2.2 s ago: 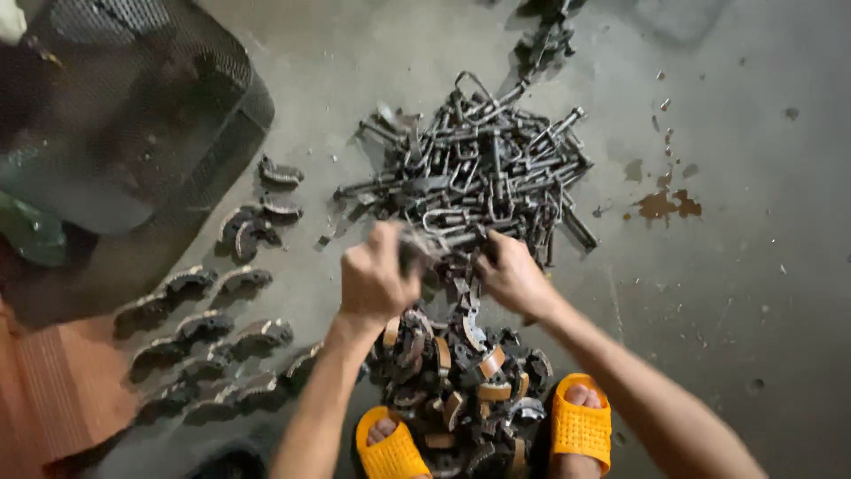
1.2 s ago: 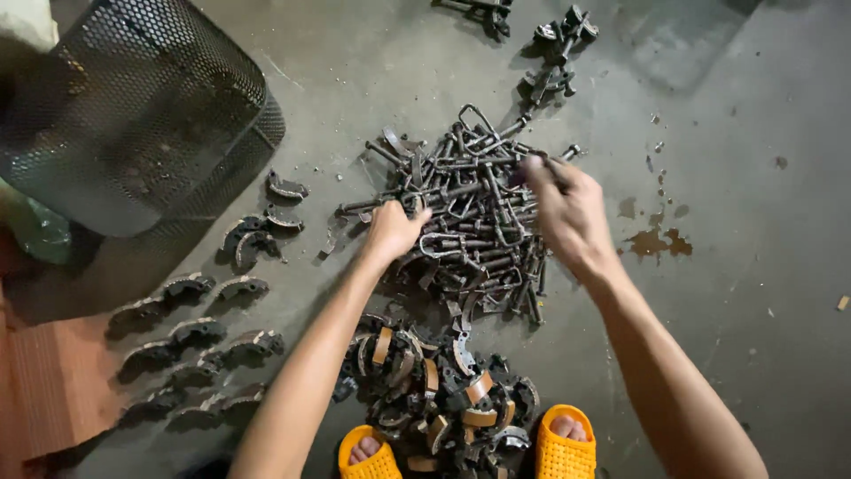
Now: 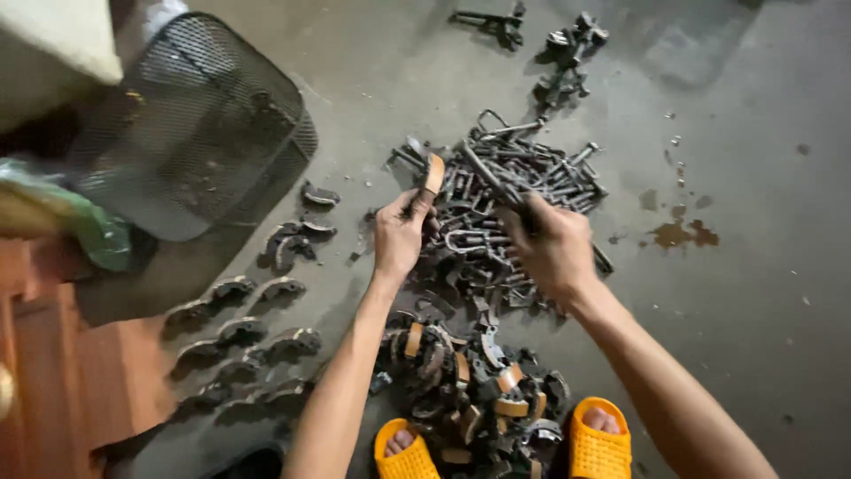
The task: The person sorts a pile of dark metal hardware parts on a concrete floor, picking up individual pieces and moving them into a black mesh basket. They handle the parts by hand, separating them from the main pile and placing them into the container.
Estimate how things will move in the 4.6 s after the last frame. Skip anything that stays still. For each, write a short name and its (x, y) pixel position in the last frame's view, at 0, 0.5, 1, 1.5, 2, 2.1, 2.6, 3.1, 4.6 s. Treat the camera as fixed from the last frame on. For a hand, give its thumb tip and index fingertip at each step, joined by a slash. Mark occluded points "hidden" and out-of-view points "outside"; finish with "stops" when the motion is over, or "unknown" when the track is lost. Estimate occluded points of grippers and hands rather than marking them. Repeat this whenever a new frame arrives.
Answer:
dark metal clamp with long bolt: (508, 197) (540, 228) (506, 238) (507, 228) (570, 206) (548, 210) (492, 233) (485, 249) (524, 227)
curved brake shoe with clamp: (431, 182) (407, 321) hidden hidden hidden hidden hidden hidden hidden
curved brake shoe with clamp: (558, 89) (558, 89) (558, 89) (507, 93) (422, 199) (420, 216) (454, 251) (439, 240) (443, 237)
left hand: (425, 193)/(432, 207) (421, 321)/(400, 319) (558, 137)/(544, 98) (513, 91)/(460, 108) (428, 211)/(415, 228) (447, 217)/(438, 227) (452, 261)/(461, 236) (453, 238)/(445, 230) (460, 237)/(446, 251)
right hand: (499, 219)/(515, 217) (526, 245)/(555, 197) (520, 247)/(530, 228) (527, 230)/(537, 210) (565, 221)/(574, 203) (541, 228)/(545, 210) (487, 249)/(488, 249) (474, 261)/(475, 259) (498, 227)/(502, 235)

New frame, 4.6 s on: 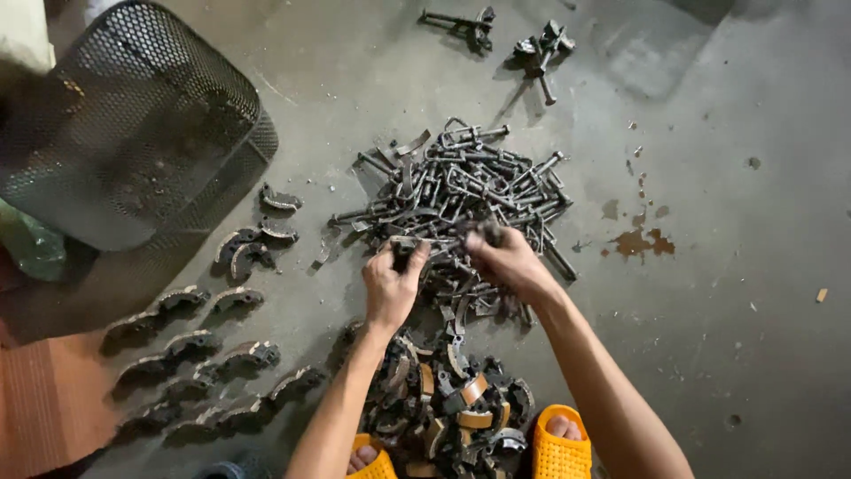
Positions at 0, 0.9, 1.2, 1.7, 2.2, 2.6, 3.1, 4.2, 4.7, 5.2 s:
dark metal clamp with long bolt: (489, 234) (529, 227) (493, 217) (516, 257) (500, 231) (514, 234) (516, 229) (496, 199) (481, 227) (506, 287)
curved brake shoe with clamp: (406, 250) (428, 210) (437, 212) (440, 222) (448, 231) (443, 225) (430, 238) (431, 242) (428, 232) (431, 225)
left hand: (425, 249)/(413, 265) (429, 219)/(413, 217) (441, 226)/(423, 219) (439, 236)/(420, 233) (454, 243)/(434, 240) (441, 238)/(426, 235) (447, 245)/(440, 253) (434, 246)/(436, 262) (438, 231)/(435, 246) (430, 223)/(436, 235)
right hand: (463, 236)/(468, 244) (520, 248)/(528, 266) (486, 235)/(505, 248) (509, 276)/(514, 272) (495, 253)/(508, 266) (506, 261)/(510, 263) (486, 236)/(489, 235) (474, 212)/(486, 203) (480, 248)/(489, 247) (497, 281)/(497, 262)

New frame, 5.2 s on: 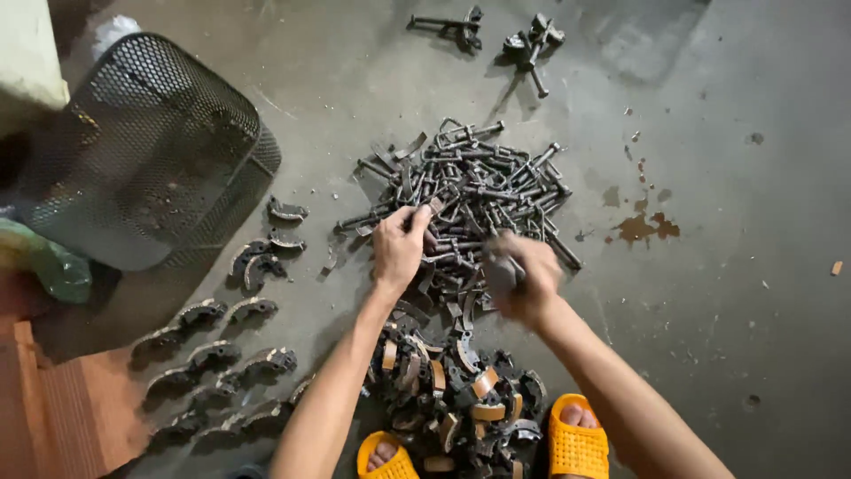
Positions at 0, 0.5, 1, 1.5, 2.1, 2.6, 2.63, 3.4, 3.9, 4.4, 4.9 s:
dark metal clamp with long bolt: (500, 269) (553, 214) (496, 212) (466, 240) (469, 233) (446, 214) (439, 213) (467, 229) (468, 230) (508, 213) (463, 243)
curved brake shoe with clamp: (427, 210) (392, 206) (399, 360) hidden hidden hidden hidden hidden hidden hidden hidden
curved brake shoe with clamp: (516, 44) (516, 44) (516, 44) (516, 44) (447, 113) (407, 199) (395, 197) (373, 258) (390, 251) (382, 259) (404, 241)
left hand: (425, 209)/(432, 221) (398, 212)/(395, 213) (405, 375)/(407, 349) (521, 119)/(519, 86) (465, 117)/(446, 124) (432, 203)/(431, 199) (409, 200)/(410, 193) (386, 249)/(392, 256) (399, 244)/(386, 230) (392, 243)/(397, 268) (415, 232)/(414, 255)
right hand: (492, 263)/(491, 244) (544, 219)/(545, 214) (481, 227)/(516, 175) (475, 251)/(489, 232) (484, 234)/(496, 216) (413, 232)/(416, 221) (414, 228)/(419, 222) (466, 249)/(460, 241) (462, 253)/(459, 249) (498, 223)/(496, 214) (472, 256)/(467, 248)

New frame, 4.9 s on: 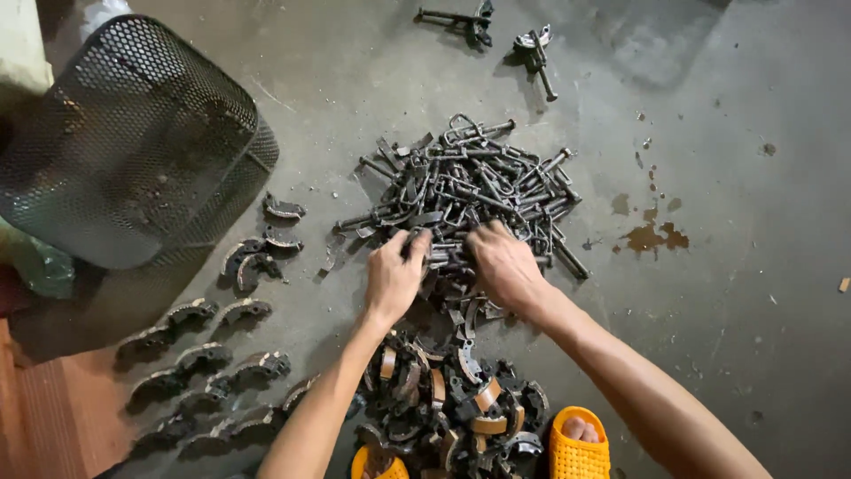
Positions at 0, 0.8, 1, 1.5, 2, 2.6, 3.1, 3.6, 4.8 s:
dark metal clamp with long bolt: (473, 243) (507, 250) (474, 210) (481, 274) (479, 239) (482, 243) (496, 247) (537, 285) (527, 314)
curved brake shoe with clamp: (414, 245) (415, 205) (424, 217) (412, 233) (432, 240) (422, 236) (448, 248) (427, 228) (434, 230)
left hand: (425, 235)/(423, 259) (420, 208)/(420, 232) (427, 216)/(427, 237) (420, 228)/(424, 247) (430, 241)/(438, 255) (418, 240)/(427, 244) (452, 251)/(450, 263) (429, 231)/(432, 258) (428, 239)/(438, 247)
right hand: (482, 258)/(477, 250) (499, 262)/(508, 262) (478, 238)/(495, 230) (489, 288)/(480, 288) (486, 265)/(495, 252) (492, 280)/(498, 276) (502, 263)/(494, 243) (521, 272)/(520, 265) (521, 341)/(534, 346)

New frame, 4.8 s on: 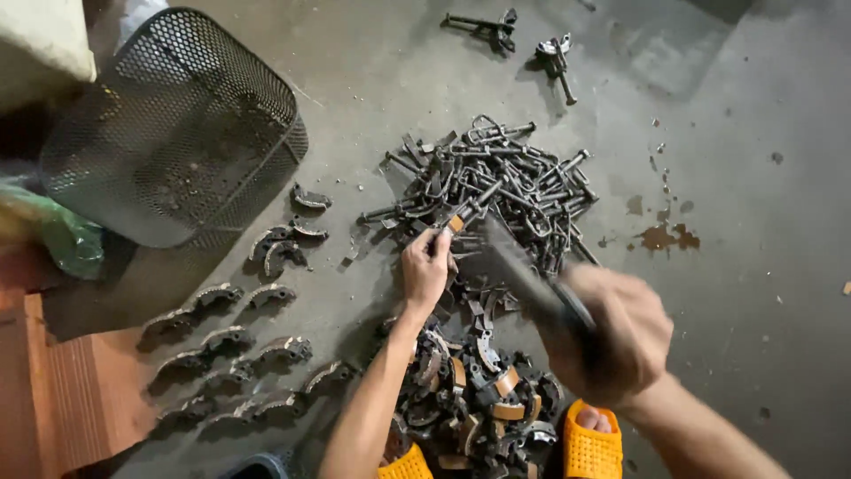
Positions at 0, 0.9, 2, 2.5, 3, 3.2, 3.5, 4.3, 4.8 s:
dark metal clamp with long bolt: (545, 293) (515, 246) (487, 222) (503, 210) (498, 287) (499, 254) (524, 247) (483, 243) (481, 246)
curved brake shoe with clamp: (451, 228) (450, 247) (453, 237) (445, 238) (449, 238) (454, 239) (448, 257) (441, 236) (431, 214)
left hand: (445, 235)/(454, 243) (442, 254)/(446, 264) (451, 237)/(456, 250) (442, 243)/(449, 253) (439, 243)/(450, 257) (443, 244)/(451, 255) (447, 269)/(445, 266) (436, 225)/(435, 253) (426, 227)/(431, 232)
right hand: (540, 316)/(551, 322) (517, 266)/(516, 250) (492, 253)/(503, 230) (510, 254)/(516, 246) (513, 307)/(503, 300) (500, 269)/(508, 279) (522, 261)/(516, 233) (489, 266)/(497, 261) (483, 257)/(500, 263)

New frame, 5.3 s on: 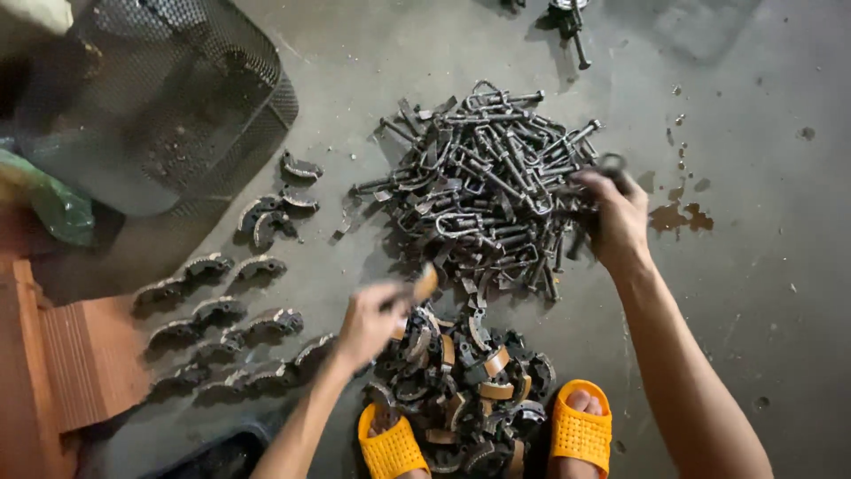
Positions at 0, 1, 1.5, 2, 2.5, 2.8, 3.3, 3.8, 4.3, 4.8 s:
dark metal clamp with long bolt: (596, 190) (499, 223) (503, 226) (519, 175) (494, 195) (509, 211) (498, 209) (514, 229) (498, 181) (555, 209)
curved brake shoe with clamp: (568, 8) (568, 8) (506, 96) (474, 155) (432, 240) (386, 232) (425, 250) (410, 234) (438, 195) (436, 193)
left hand: (416, 303)/(417, 297) (544, 107)/(550, 97) (496, 105)/(496, 94) (470, 155)/(472, 126) (414, 216)/(431, 214) (385, 215)/(404, 228) (443, 256)/(428, 236) (420, 223)/(416, 235) (458, 187)/(452, 210) (439, 186)/(438, 205)
right hand: (571, 168)/(580, 169) (512, 235)/(517, 218) (514, 231)/(524, 220) (483, 205)/(503, 152) (478, 183)/(480, 203) (495, 230)/(493, 230) (484, 230)/(489, 235) (500, 224)/(487, 213) (510, 192)/(503, 168) (553, 227)/(555, 237)

